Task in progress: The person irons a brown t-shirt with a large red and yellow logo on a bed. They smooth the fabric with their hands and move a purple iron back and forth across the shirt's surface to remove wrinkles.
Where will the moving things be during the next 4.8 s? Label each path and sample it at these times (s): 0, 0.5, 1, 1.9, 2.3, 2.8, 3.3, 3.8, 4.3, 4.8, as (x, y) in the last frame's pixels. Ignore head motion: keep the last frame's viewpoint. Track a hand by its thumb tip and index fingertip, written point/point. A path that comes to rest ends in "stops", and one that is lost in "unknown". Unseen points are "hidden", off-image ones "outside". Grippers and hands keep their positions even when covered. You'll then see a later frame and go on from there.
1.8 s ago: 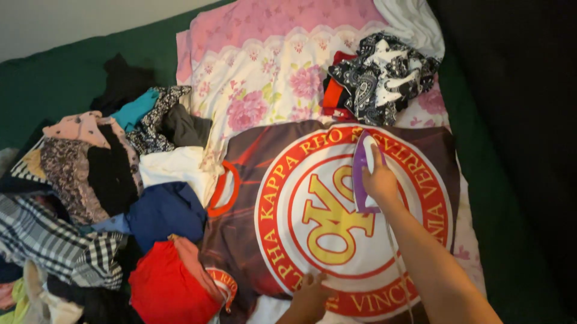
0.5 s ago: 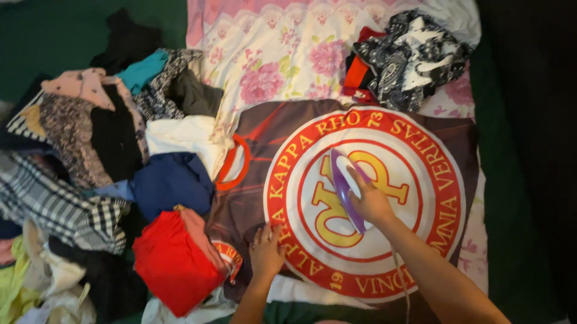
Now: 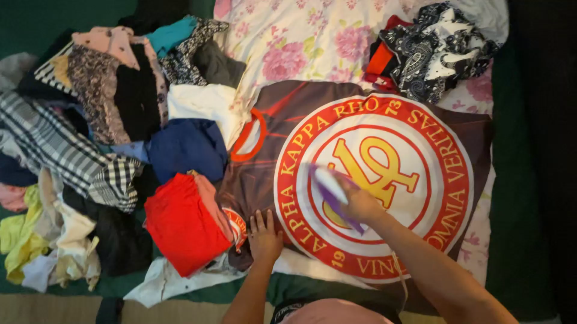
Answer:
purple and white iron: (334, 195) (317, 211) (327, 229) (278, 215) (298, 228) (292, 225) (290, 222) (288, 221) (289, 221) (290, 217)
left hand: (280, 233)/(268, 211) (280, 239)/(268, 218) (266, 241)/(261, 229) (264, 248)/(255, 252) (271, 227)/(271, 233) (244, 235)/(246, 236) (243, 240)/(247, 246) (244, 241)/(244, 245) (248, 199)/(247, 184) (240, 199)/(240, 193)
right hand: (339, 204)/(336, 172) (325, 219)/(312, 188) (336, 239)/(325, 209) (287, 221)/(276, 195) (306, 237)/(298, 208) (300, 235)/(292, 207) (299, 230)/(288, 203) (295, 228)/(285, 201) (297, 231)/(289, 202) (298, 225)/(288, 199)

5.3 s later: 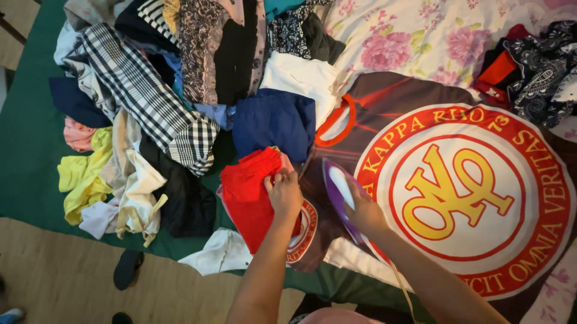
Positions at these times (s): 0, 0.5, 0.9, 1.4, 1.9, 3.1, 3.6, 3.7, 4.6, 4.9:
purple and white iron: (343, 196) (362, 186) (364, 154) (368, 154) (406, 166) (437, 182) (437, 190) (429, 187) (392, 177) (393, 187)
brown t-shirt with red and yellow logo: (438, 189) (439, 185) (442, 183) (448, 196) (452, 194) (443, 193) (449, 192) (448, 203) stops
left hand: (294, 183)/(295, 178) (294, 181)/(299, 179) (292, 184)/(296, 182) (337, 188)/(339, 179) (360, 119)/(358, 111) (392, 88)/(392, 82) (372, 93)/(374, 63) (371, 126)/(376, 99) (336, 209)/(345, 183) (336, 212)/(344, 188)
right hand: (345, 204)/(347, 177) (363, 196)/(361, 171) (364, 160)/(367, 135) (366, 162)/(372, 137) (408, 183)/(423, 156) (434, 199)/(457, 174) (433, 201)/(454, 176) (427, 196)/(445, 174) (387, 182)/(398, 159) (388, 192)/(394, 170)

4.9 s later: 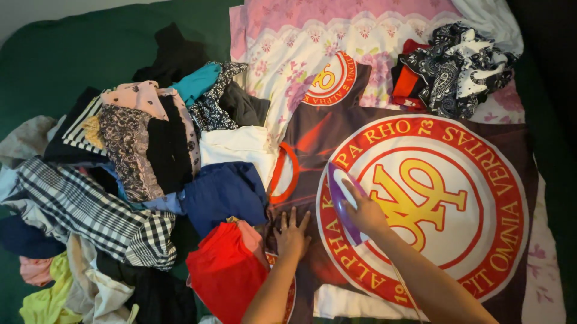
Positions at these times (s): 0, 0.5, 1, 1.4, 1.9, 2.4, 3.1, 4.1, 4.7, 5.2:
purple and white iron: (347, 200) (339, 247) (357, 267) (339, 268) (351, 273) (372, 276) (438, 288) (516, 291) (530, 251) (545, 198)
brown t-shirt with red and yellow logo: (403, 202) (403, 202) (401, 192) (400, 208) (398, 228) (406, 228) (401, 205) (413, 205) (457, 206) (457, 206)
left hand: (308, 239)/(308, 214) (294, 287)/(290, 264) (293, 297)/(287, 297) (291, 293)/(294, 293) (267, 322)/(266, 319) (361, 303)/(356, 293) (450, 295)/(434, 288) (529, 296)/(513, 292) (550, 257)/(529, 257) (574, 207)/(543, 210)
right hand: (344, 206)/(342, 184) (341, 250)/(333, 225) (359, 277)/(356, 246) (361, 282)/(343, 266) (374, 284)/(360, 264) (384, 289)/(382, 263) (505, 297)/(513, 289) (542, 299)/(547, 297) (554, 223)/(561, 218) (530, 171)/(528, 165)

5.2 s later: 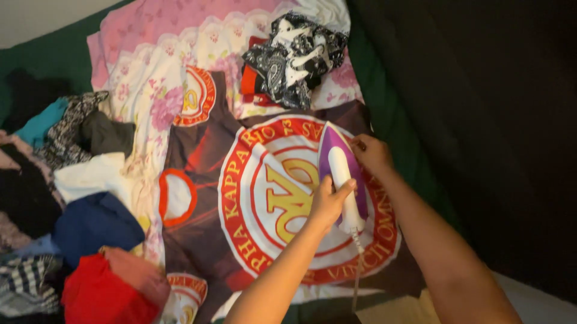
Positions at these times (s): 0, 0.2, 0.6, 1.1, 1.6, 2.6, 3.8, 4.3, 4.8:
purple and white iron: (341, 178) (339, 170) (332, 163) (325, 167) (287, 186) (222, 268) (220, 267) (236, 273) (233, 290)
brown t-shirt with red and yellow logo: (288, 200) (289, 196) (293, 191) (294, 197) (267, 191) (276, 193) (273, 193) (276, 192) (282, 181)
left hand: (356, 183)/(346, 189) (348, 182)/(342, 186) (342, 175)/(338, 177) (335, 178)/(332, 178) (295, 198)/(302, 199) (192, 304)/(197, 305) (175, 314)/(176, 315) (249, 313)/(244, 310) (203, 309)/(197, 310)
right hand: (355, 149)/(353, 144) (360, 121)/(363, 112) (375, 101)/(377, 98) (380, 104)/(389, 95) (303, 222)/(312, 204) (226, 277)/(232, 255) (220, 276)/(229, 253) (235, 280)/(250, 261) (229, 294)/(240, 284)

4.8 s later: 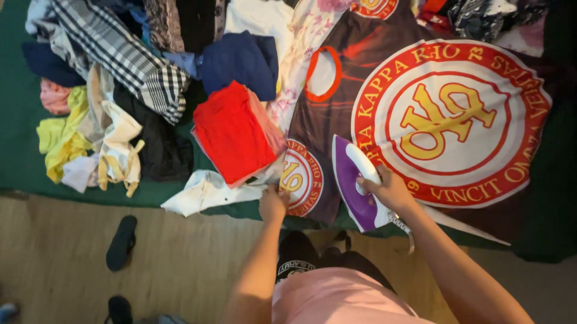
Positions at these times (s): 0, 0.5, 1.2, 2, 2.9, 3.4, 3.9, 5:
purple and white iron: (359, 182) (315, 162) (301, 183) (318, 174) (325, 180) (319, 176) (318, 176) (323, 167)
brown t-shirt with red and yellow logo: (426, 119) (432, 110) (431, 120) (432, 121) (444, 121) (436, 119) (438, 128) (438, 127)
left hand: (285, 193)/(278, 191) (289, 211)/(288, 203) (280, 215)/(281, 211) (279, 215)/(280, 212) (306, 132)/(300, 133) (299, 132)/(295, 124) (296, 156)/(295, 149) (301, 117)/(298, 123)
right hand: (357, 182)/(365, 181) (316, 159)/(333, 145) (295, 183)/(304, 165) (313, 175)/(323, 157) (322, 179)/(339, 164) (313, 174)/(325, 158) (313, 176)/(325, 160) (317, 167)/(331, 153)

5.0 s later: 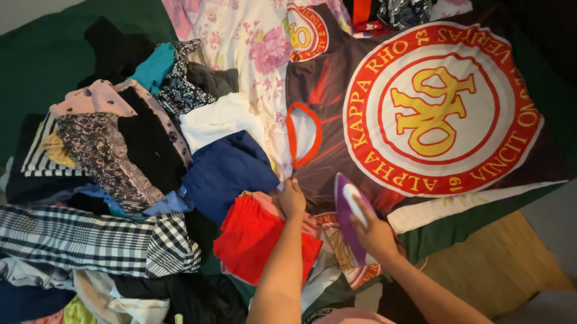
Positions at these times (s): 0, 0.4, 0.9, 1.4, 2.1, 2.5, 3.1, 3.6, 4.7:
purple and white iron: (354, 216) (344, 201) (339, 215) (369, 266) (389, 260) (395, 267) (371, 223) (356, 207) (360, 223)
brown t-shirt with red and yellow logo: (413, 113) (413, 115) (415, 117) (415, 118) (426, 119) (428, 116) (419, 105) stops
left hand: (294, 178)/(293, 185) (302, 188)/(295, 187) (298, 186)/(294, 187) (305, 191)/(300, 184) (352, 264)/(343, 262) (355, 270)/(348, 271) (318, 198)/(310, 200) (314, 201)/(309, 199) (305, 204)/(305, 194)
right hand: (351, 220)/(352, 198) (340, 207)/(341, 184) (335, 216)/(333, 194) (369, 269)/(361, 244) (387, 263)/(382, 237) (391, 274)/(383, 247) (372, 221)/(365, 200) (355, 212)/(345, 190) (355, 224)/(346, 203)

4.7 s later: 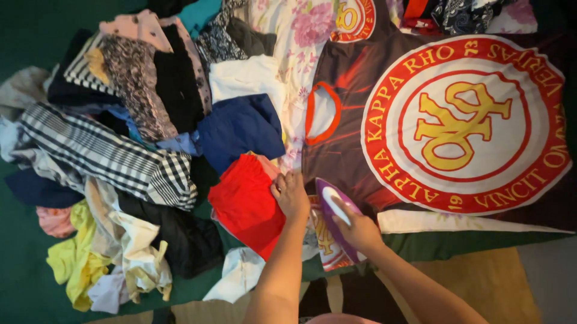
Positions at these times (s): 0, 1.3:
left hand: (296, 186)/(299, 177) (317, 266)/(310, 264)
right hand: (335, 217)/(333, 196) (337, 225)/(342, 204)

